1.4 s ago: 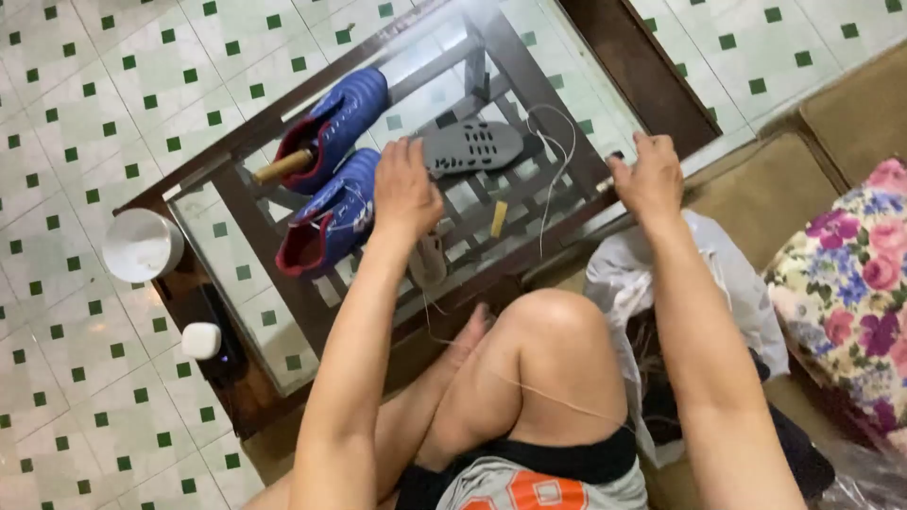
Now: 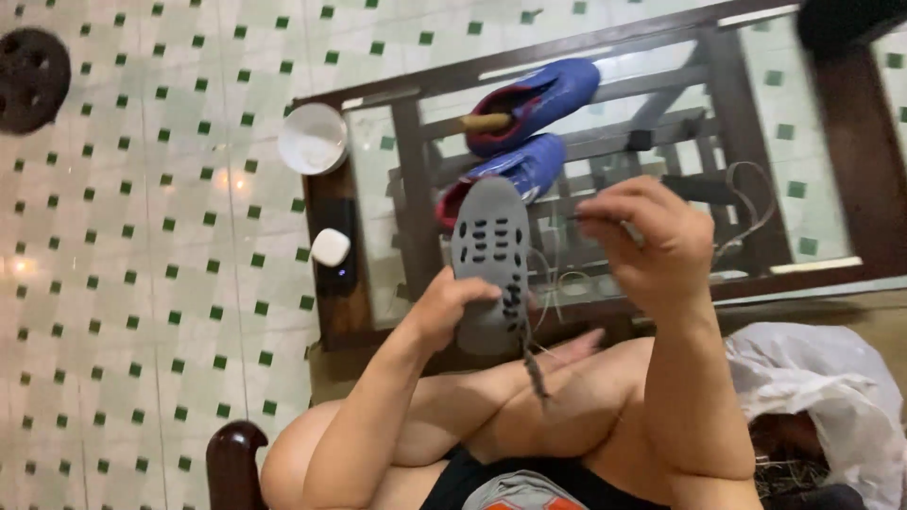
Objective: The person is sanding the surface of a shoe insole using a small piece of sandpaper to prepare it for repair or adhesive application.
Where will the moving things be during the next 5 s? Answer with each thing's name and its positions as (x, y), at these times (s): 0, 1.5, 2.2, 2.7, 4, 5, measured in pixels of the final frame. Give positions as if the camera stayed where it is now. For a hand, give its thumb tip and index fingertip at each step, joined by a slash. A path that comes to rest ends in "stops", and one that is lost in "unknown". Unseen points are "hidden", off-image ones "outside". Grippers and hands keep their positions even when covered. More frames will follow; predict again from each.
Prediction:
grey insole with black stitching: (490, 266) (490, 281) (458, 252) (455, 254) (479, 254) (456, 241)
small dark grey sandpaper piece: (578, 217) (499, 259) (474, 256) (455, 264) (470, 257) (473, 256)
left hand: (502, 294)/(498, 270) (490, 283)/(498, 283) (455, 267)/(485, 230) (448, 266)/(478, 227) (442, 261)/(470, 231) (432, 217)/(459, 238)
right hand: (583, 208)/(579, 209) (505, 255)/(497, 264) (486, 257)/(476, 265) (468, 264)/(466, 275) (489, 248)/(482, 257) (486, 249)/(479, 258)

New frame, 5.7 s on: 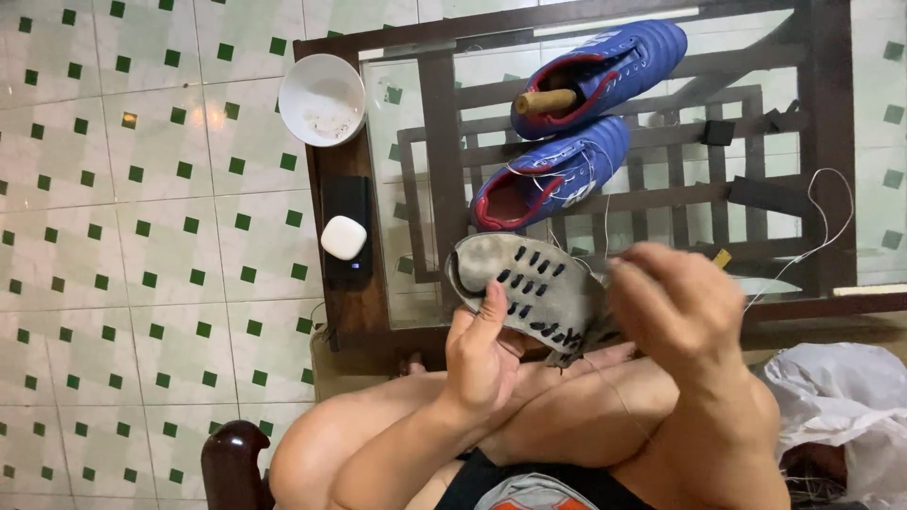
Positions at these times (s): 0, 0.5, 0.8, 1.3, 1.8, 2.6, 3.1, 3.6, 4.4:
grey insole with black stitching: (531, 292) (539, 294) (545, 300) (534, 291) (525, 296) (513, 292) (512, 293) (516, 293) (516, 280)
small dark grey sandpaper piece: (607, 265) (578, 275) (565, 271) (566, 297) (608, 259) (556, 291) (558, 299) (553, 304) hidden
left hand: (497, 281)/(535, 280) (522, 265)/(549, 283) (524, 280)/(553, 285) (500, 266)/(529, 280) (482, 282)/(527, 272) (472, 277)/(519, 266) (480, 284)/(524, 273) (483, 283)/(528, 274) (482, 276)/(523, 275)
right hand: (622, 263)/(617, 269) (586, 277)/(580, 277) (583, 270)/(572, 283) (605, 303)/(574, 297) (644, 245)/(614, 259) (599, 295)/(559, 289) (561, 313)/(563, 292) (564, 305)/(557, 302) (581, 307)/(584, 293)

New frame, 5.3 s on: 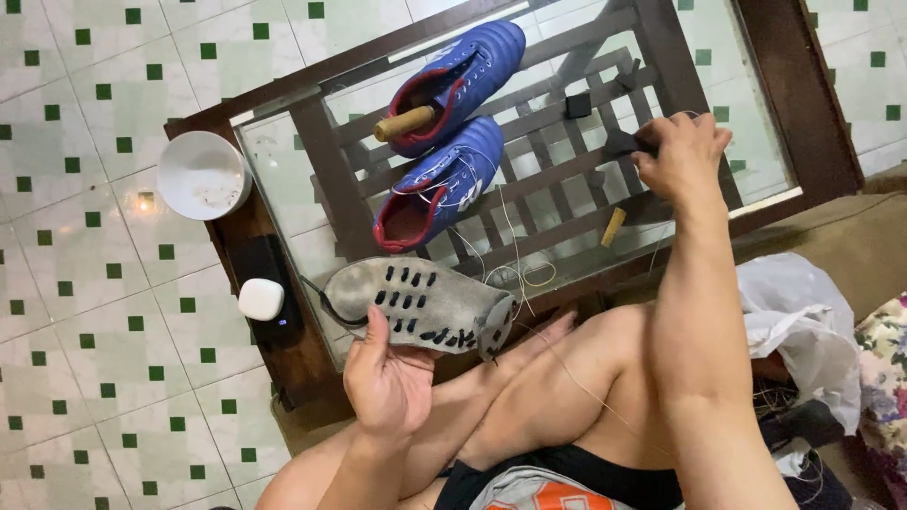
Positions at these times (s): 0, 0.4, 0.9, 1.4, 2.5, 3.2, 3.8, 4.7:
grey insole with black stitching: (418, 303) (423, 301) (435, 293) (451, 287) (451, 286) (342, 329) (345, 470) (336, 498)
yellow-backed black sandpaper strip: (632, 143) (656, 105) (458, 316) (470, 296) hidden (550, 296) (607, 152) (607, 152)
left hand: (371, 311)/(404, 288) (369, 307)/(409, 296) (363, 310)/(403, 299) (376, 299)/(403, 312) (384, 287)/(400, 328) (247, 426)/(289, 365) outside outside
right hand: (633, 155)/(641, 139) (679, 112)/(667, 104) (449, 318)/(479, 314) (462, 299)/(489, 306) (528, 204)/(547, 218) (551, 285)/(545, 273) (569, 440)/(582, 373) (744, 27)/(730, 24)

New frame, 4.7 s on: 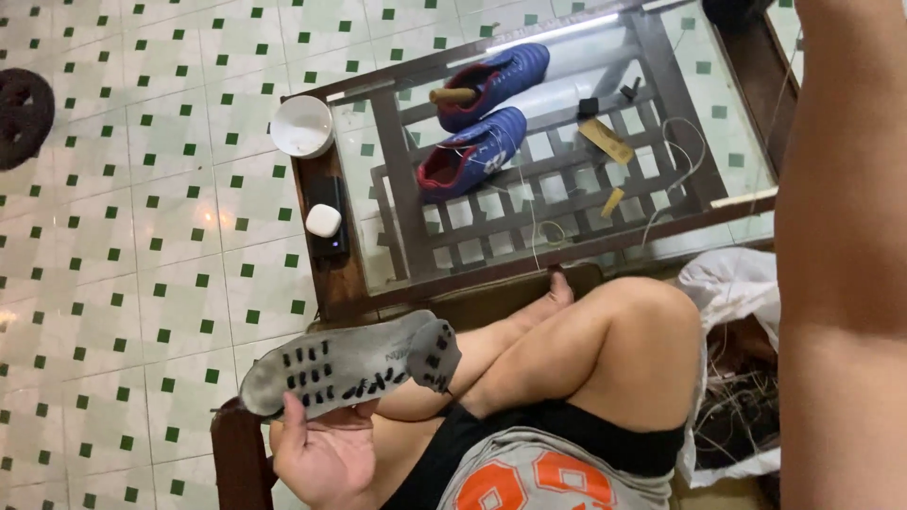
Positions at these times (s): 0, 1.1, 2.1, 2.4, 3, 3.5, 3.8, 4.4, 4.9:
grey insole with black stitching: (351, 364) (422, 269) (414, 183) stops
wooden-handled awl: (453, 95) (537, 163) (551, 149) stops
blue unlaced shoe with red lining: (492, 86) (492, 86) (508, 79) (526, 97) (546, 137) (559, 149) (559, 150) (573, 98) (495, 79)
reddish-brown sandpaper strip: hidden hidden hidden hidden hidden hidden hidden (475, 104) (431, 180)
left hand: (285, 395)/(299, 353) (360, 220)/(385, 212) (471, 96)/(449, 105) (492, 100)/(474, 111) (536, 127)/(531, 140) (559, 142)/(579, 131) (574, 143)/(590, 130) (435, 78)/(446, 86) (396, 181)/(401, 183)
right hand: (669, 3)/(661, 2) (536, 163)/(534, 152) (526, 41)/(510, 26) (570, 57)/(565, 42) (582, 109)/(574, 97) (598, 132)/(579, 117) (601, 128)/(589, 118) (616, 48)/(612, 44) (510, 34)/(529, 18)

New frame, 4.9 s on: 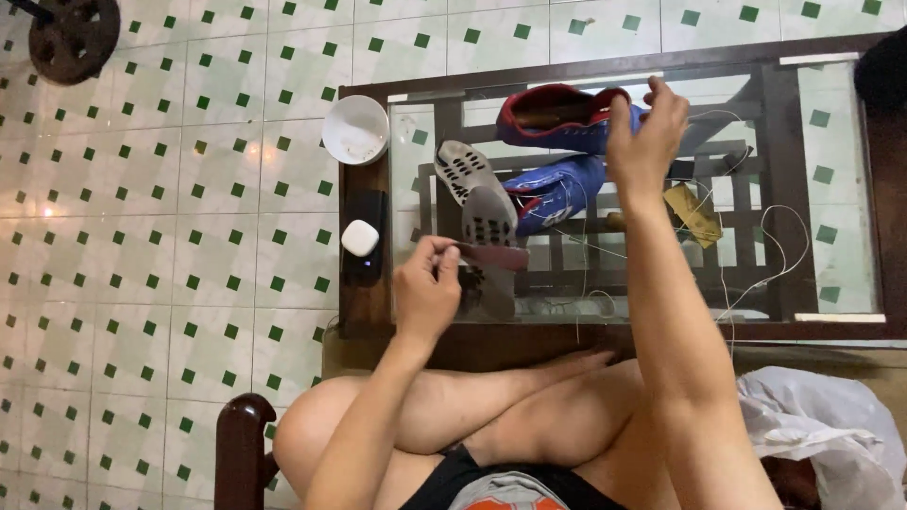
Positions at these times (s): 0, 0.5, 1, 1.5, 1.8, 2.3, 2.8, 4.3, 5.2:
grey insole with black stitching: (488, 231) (490, 244) (470, 232) (481, 278) (480, 273) (494, 289) (466, 263) stops
reddish-brown sandpaper strip: (490, 256) (560, 259) (569, 255) (476, 286) (502, 244) (496, 264) (524, 258) (471, 282) (490, 267)
left hand: (452, 252)/(456, 251) (461, 192)/(429, 208) (464, 249)/(442, 254) (478, 308)/(482, 298) (470, 304)/(444, 316) (475, 300)/(491, 275) (457, 286)/(420, 240) (466, 311)/(450, 257) (467, 315)/(453, 260)
right hand: (621, 98)/(649, 81) (553, 265)/(554, 261) (565, 258)/(563, 260) (490, 283)/(475, 297) (510, 241)/(506, 252) (487, 267)/(504, 265) (530, 254)/(522, 258) (469, 278)/(469, 276) (470, 291)/(470, 286)

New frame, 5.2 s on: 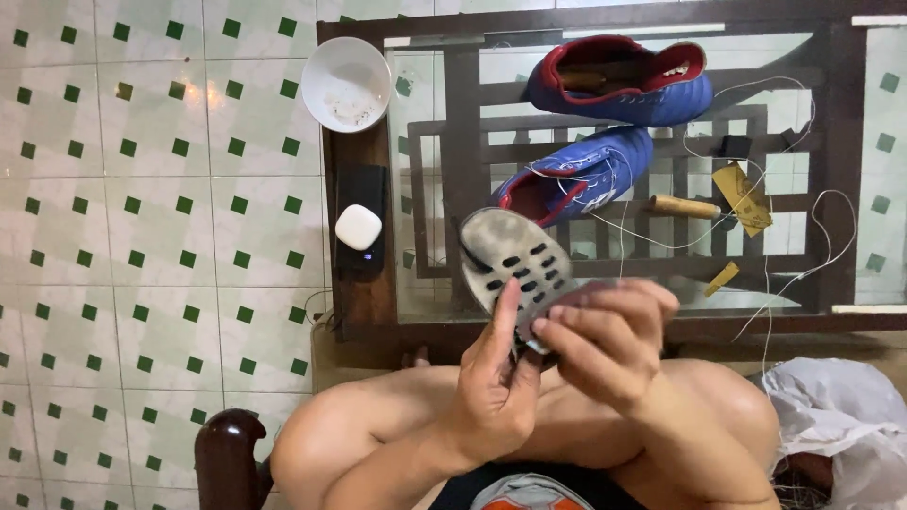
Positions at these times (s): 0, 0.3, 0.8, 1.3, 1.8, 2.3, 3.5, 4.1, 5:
grey insole with black stitching: (517, 276) (518, 277) (520, 277) (520, 282) (526, 282) (537, 305) (537, 320) (543, 322) (547, 334)
reddish-brown sandpaper strip: (570, 303) (569, 301) (601, 303) (610, 272) (596, 292) (593, 287) (581, 290) stops
left hand: (530, 356)/(510, 285) (533, 359)/(511, 289) (528, 343)/(505, 280) (527, 354)/(507, 290) (534, 355)/(522, 293) (496, 355)/(540, 300) (498, 363)/(541, 279) (497, 369)/(548, 278) (496, 376)/(545, 283)
right hand: (545, 335)/(540, 325) (541, 338)/(542, 323) (585, 320)/(580, 329) (578, 291)/(586, 285) (558, 307)/(564, 311) (551, 336)/(550, 335) (543, 349)/(539, 354) (563, 358)/(557, 353) (590, 269)/(575, 284)

